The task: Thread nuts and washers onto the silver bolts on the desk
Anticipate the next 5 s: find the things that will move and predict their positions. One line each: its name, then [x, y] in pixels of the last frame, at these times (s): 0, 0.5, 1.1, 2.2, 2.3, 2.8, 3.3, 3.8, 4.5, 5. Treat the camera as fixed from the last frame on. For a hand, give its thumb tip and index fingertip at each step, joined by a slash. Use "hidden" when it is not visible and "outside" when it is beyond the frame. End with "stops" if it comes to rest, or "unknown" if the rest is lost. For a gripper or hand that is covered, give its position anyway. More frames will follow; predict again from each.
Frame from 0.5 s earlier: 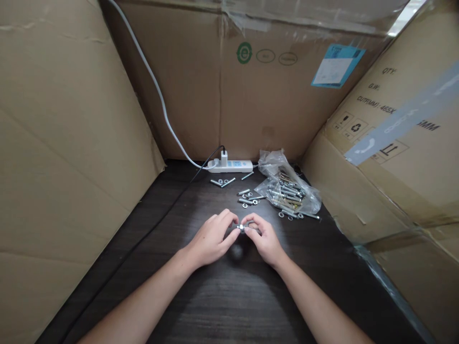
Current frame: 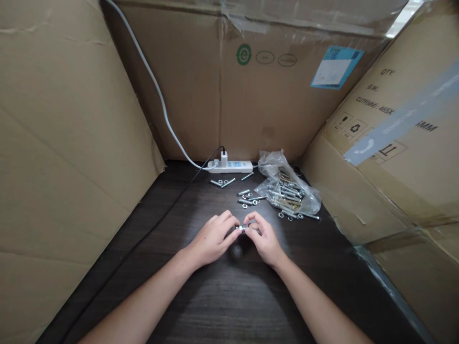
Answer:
silver sleeved bolt: [247, 228] [247, 230] [247, 230] [292, 179] [289, 179] [287, 182] hidden hidden hidden hidden
silver bolt: [228, 183] [228, 183] [228, 183] [228, 183] [228, 183] [228, 183] [228, 183] [223, 187] [245, 216] [249, 216]
silver bolt sleeve: [216, 183] [216, 183] [216, 183] [216, 183] [216, 183] [216, 183] hidden hidden [227, 210] [232, 219]
left hand: [241, 232]/[240, 232] [241, 234]/[241, 232] [240, 235]/[241, 233] [229, 225]/[234, 220] [229, 225]/[234, 220] [228, 223]/[233, 220] [213, 190]/[222, 183] [216, 188]/[223, 184] [228, 213]/[233, 210] [235, 222]/[237, 220]
right hand: [246, 228]/[246, 226] [245, 229]/[245, 229] [246, 229]/[246, 229] [299, 178]/[295, 179] [297, 180]/[292, 180] [298, 182]/[291, 180] [242, 181]/[235, 180] [231, 183]/[226, 184] [253, 212]/[247, 210] [256, 216]/[251, 213]

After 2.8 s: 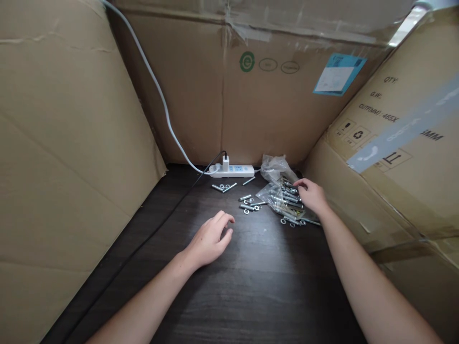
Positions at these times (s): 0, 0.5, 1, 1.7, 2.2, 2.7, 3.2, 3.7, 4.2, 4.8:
silver bolt: [229, 188] [229, 188] [225, 192] [247, 223] [252, 223] [250, 231] [250, 233] [251, 236] [257, 236] [256, 238]
silver bolt sleeve: [217, 188] hidden hidden [229, 217] [235, 227] [238, 230] [239, 232] hidden hidden [262, 240]
left hand: [230, 230]/[235, 226] [215, 195]/[223, 188] [217, 193]/[225, 189] [230, 219]/[235, 216] [237, 229]/[239, 227] [241, 234]/[240, 232] [239, 235]/[240, 229] [243, 235]/[245, 236] [220, 224]/[230, 217] [225, 222]/[227, 224]
right hand: [301, 187]/[294, 186] [244, 186]/[236, 185] [232, 188]/[227, 189] [255, 219]/[249, 217] [259, 223]/[253, 220] [251, 232]/[243, 226] [248, 234]/[243, 231] [248, 236]/[243, 238] [250, 233]/[253, 243] [249, 234]/[251, 244]

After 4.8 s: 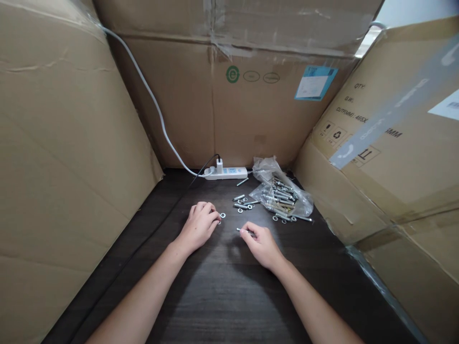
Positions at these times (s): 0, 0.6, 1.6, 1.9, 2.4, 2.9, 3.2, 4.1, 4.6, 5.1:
silver flat washer: [223, 215] [223, 215] [223, 215] [223, 215] [229, 221] [237, 228] [239, 231] hidden hidden hidden
thin spring washer: [219, 223] hidden hidden hidden hidden hidden hidden hidden hidden [235, 232]
left hand: [219, 221]/[221, 223] [223, 223]/[224, 225] [229, 229]/[231, 224] [221, 219]/[223, 215] [225, 218]/[226, 220] [236, 227]/[238, 231] [235, 227]/[236, 230] [237, 236]/[241, 235] [237, 239]/[240, 240] [234, 233]/[238, 231]

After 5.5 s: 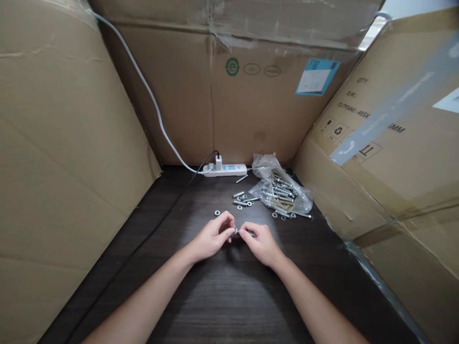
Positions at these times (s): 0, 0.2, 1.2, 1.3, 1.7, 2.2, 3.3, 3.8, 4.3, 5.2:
silver hex nut: [217, 212] [217, 212] [217, 212] [217, 212] [217, 212] hidden [236, 229] stops
left hand: [236, 229]/[233, 231] [236, 227]/[234, 229] [236, 229]/[238, 232] [236, 229]/[238, 232] [237, 229]/[236, 235] [232, 227]/[232, 221] [234, 234]/[240, 233] [236, 227]/[233, 235] [234, 231]/[237, 232] [230, 235]/[241, 228]

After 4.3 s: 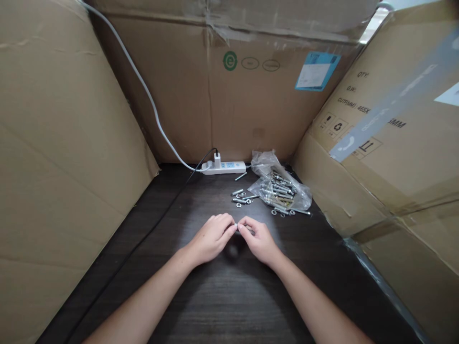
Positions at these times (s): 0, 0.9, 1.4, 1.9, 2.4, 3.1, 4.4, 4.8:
silver bolt: [245, 229] [241, 229] [241, 230] [242, 229] [242, 229] [280, 178] hidden hidden
silver bolt: [251, 197] [251, 197] [251, 197] [251, 197] [251, 197] [251, 197] [249, 198] [244, 209]
silver bolt sleeve: [239, 201] [239, 201] [239, 201] [239, 201] [239, 201] [239, 201] [236, 201] [233, 209]
left hand: [233, 229]/[236, 230] [229, 233]/[240, 226] [235, 233]/[238, 226] [238, 231]/[237, 234] [239, 233]/[239, 230] [228, 225]/[230, 226] [231, 205]/[231, 203] [227, 215]/[229, 215]
right hand: [239, 226]/[240, 233] [241, 224]/[245, 236] [242, 222]/[244, 240] [242, 222]/[247, 238] [243, 222]/[247, 236] [284, 178]/[279, 177] [255, 200]/[250, 198] [253, 211]/[245, 208]

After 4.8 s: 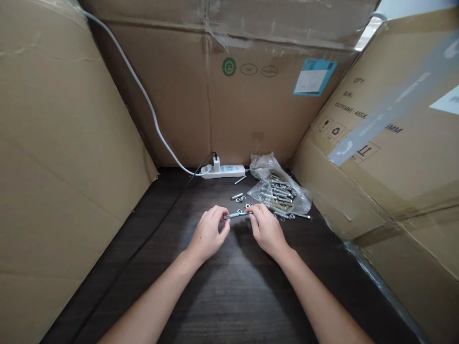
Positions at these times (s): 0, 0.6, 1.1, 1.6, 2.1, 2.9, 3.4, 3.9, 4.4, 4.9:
silver bolt: [245, 214] [244, 215] [237, 223] [232, 221] [216, 219] [227, 223] [229, 224] [229, 223] [228, 224] [230, 227]
silver bolt sleeve: [233, 215] [231, 219] [232, 222] [232, 220] [215, 222] [223, 228] hidden hidden hidden hidden
silver flat washer: [240, 211] [240, 211] [240, 211] [240, 211] [238, 212] [231, 221] hidden hidden hidden hidden
left hand: [228, 221]/[230, 220] [226, 223]/[229, 222] [233, 226]/[236, 227] [226, 214]/[225, 215] [221, 208]/[225, 210] [230, 217]/[234, 221] [232, 219]/[234, 225] [233, 221]/[235, 227] [232, 221]/[231, 227] [234, 225]/[236, 230]
right hand: [253, 216]/[246, 213] [253, 217]/[245, 214] [240, 229]/[231, 219] [244, 222]/[237, 216] [240, 215]/[239, 212] [236, 224]/[229, 218] [255, 209]/[251, 203] [256, 208]/[253, 209] [236, 224]/[230, 220] [248, 211]/[247, 208]

